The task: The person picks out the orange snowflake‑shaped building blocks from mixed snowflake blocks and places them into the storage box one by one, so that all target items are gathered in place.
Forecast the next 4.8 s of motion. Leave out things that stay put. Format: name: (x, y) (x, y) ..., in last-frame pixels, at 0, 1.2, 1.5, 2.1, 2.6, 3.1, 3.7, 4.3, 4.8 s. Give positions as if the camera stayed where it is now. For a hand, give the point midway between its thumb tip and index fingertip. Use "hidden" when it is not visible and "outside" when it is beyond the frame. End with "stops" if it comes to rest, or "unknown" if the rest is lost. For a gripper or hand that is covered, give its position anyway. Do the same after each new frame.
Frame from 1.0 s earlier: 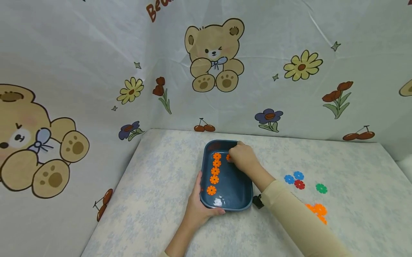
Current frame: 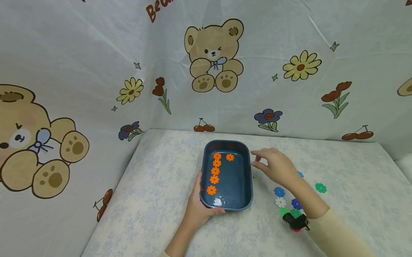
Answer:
orange snowflake block: (319, 209) (319, 209) (319, 209) (319, 209) (322, 210) (322, 210) (281, 178) (237, 166) (227, 166)
right hand: (255, 160) (326, 209) (328, 209) (320, 212) (321, 214) (321, 213) (283, 181) (238, 168) (228, 169)

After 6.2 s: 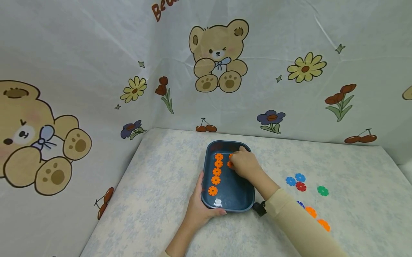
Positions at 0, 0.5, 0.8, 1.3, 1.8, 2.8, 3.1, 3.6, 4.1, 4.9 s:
orange snowflake block: (324, 225) (324, 225) (324, 225) (324, 225) (323, 225) (325, 227) (325, 227) (316, 208) (269, 182) (232, 177)
right hand: (234, 167) (233, 163) (249, 161) (299, 193) (319, 224) (323, 230) (323, 230) (317, 213) (272, 186) (235, 181)

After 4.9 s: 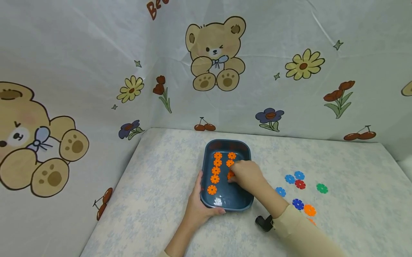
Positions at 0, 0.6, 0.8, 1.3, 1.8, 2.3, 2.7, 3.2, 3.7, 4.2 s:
right hand: (233, 180) (231, 177) (232, 177) (232, 177) (233, 175) (240, 176) (289, 194) (310, 213) (312, 214) (310, 210)

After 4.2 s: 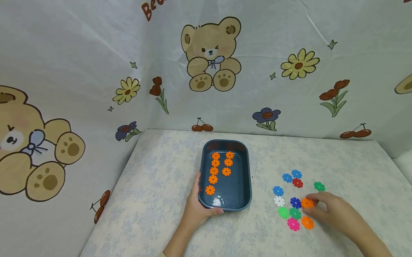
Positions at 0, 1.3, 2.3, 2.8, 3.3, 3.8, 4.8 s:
orange snowflake block: (308, 203) (225, 179) stops
right hand: (307, 209) (226, 183) (231, 187) (241, 174) (289, 190) (307, 221) (309, 220)

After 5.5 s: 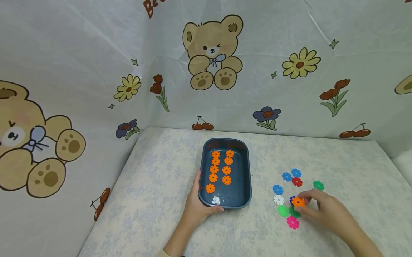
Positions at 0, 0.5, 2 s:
orange snowflake block: (299, 203) (252, 184) (225, 191)
right hand: (299, 207) (254, 190) (228, 197)

